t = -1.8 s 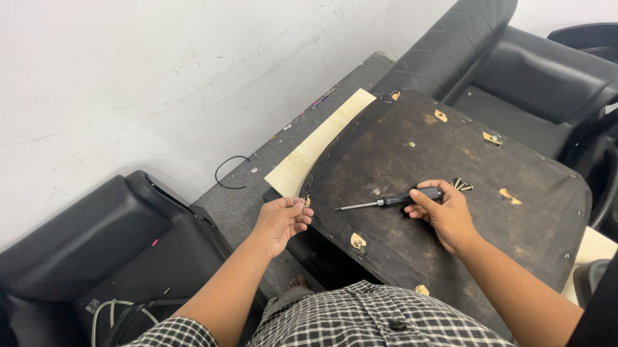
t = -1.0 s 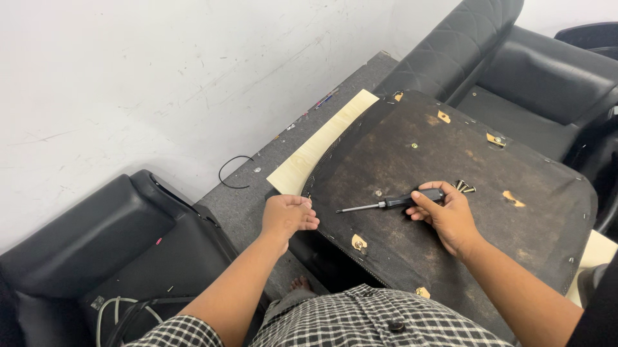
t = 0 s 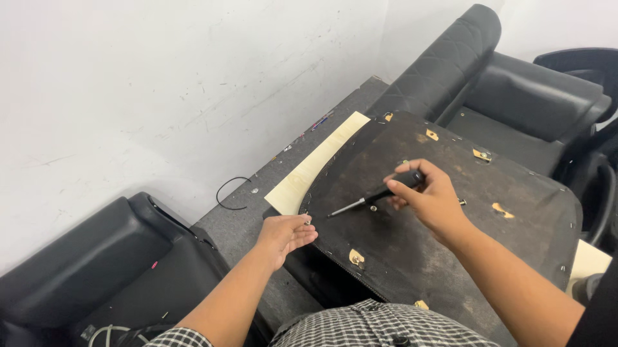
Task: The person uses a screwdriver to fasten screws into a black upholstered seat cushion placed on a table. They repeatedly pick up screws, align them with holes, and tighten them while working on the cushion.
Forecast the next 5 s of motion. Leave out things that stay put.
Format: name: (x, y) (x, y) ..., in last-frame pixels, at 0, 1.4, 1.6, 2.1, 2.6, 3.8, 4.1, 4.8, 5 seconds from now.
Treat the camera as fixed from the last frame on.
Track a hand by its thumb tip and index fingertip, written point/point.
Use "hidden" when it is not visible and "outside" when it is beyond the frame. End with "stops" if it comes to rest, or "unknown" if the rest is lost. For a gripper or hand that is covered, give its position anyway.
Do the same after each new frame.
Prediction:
black-handled screwdriver: (375, 197) (319, 201) (315, 200) (307, 203) (305, 202) (302, 202) (304, 199) (315, 197) (311, 196)
right hand: (392, 184)/(396, 174) (321, 196)/(326, 179) (319, 196)/(316, 184) (321, 200)/(312, 197) (307, 199)/(303, 193) (302, 195)/(303, 187) (307, 193)/(303, 186) (325, 189)/(318, 183) (317, 188)/(313, 179)

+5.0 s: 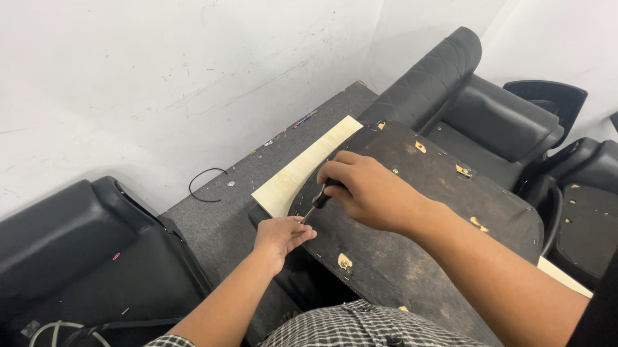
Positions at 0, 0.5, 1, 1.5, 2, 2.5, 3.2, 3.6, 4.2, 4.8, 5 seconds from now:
black-handled screwdriver: (321, 200) (313, 199) (300, 209) (299, 213) (304, 205) stops
left hand: (300, 224)/(302, 222) (301, 227)/(304, 224) (302, 228)/(304, 226) (310, 230)/(308, 231) (313, 227)/(309, 232) (316, 233)/(309, 229) (314, 232)/(310, 233) stops
right hand: (327, 192)/(324, 182) (320, 197)/(313, 187) (300, 202)/(306, 191) (305, 210)/(308, 184) (315, 210)/(307, 186) (309, 196)/(306, 186) (309, 200)/(309, 192) (319, 197)/(316, 186) (317, 209)/(300, 185) (321, 207)/(318, 192) (311, 196)/(315, 188)

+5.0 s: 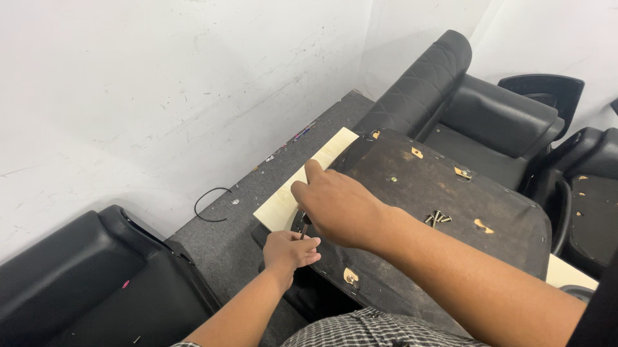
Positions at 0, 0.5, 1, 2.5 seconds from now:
right hand: (311, 210)/(314, 202) (310, 217)/(306, 199) (313, 219)/(299, 196) (315, 212)/(309, 203)

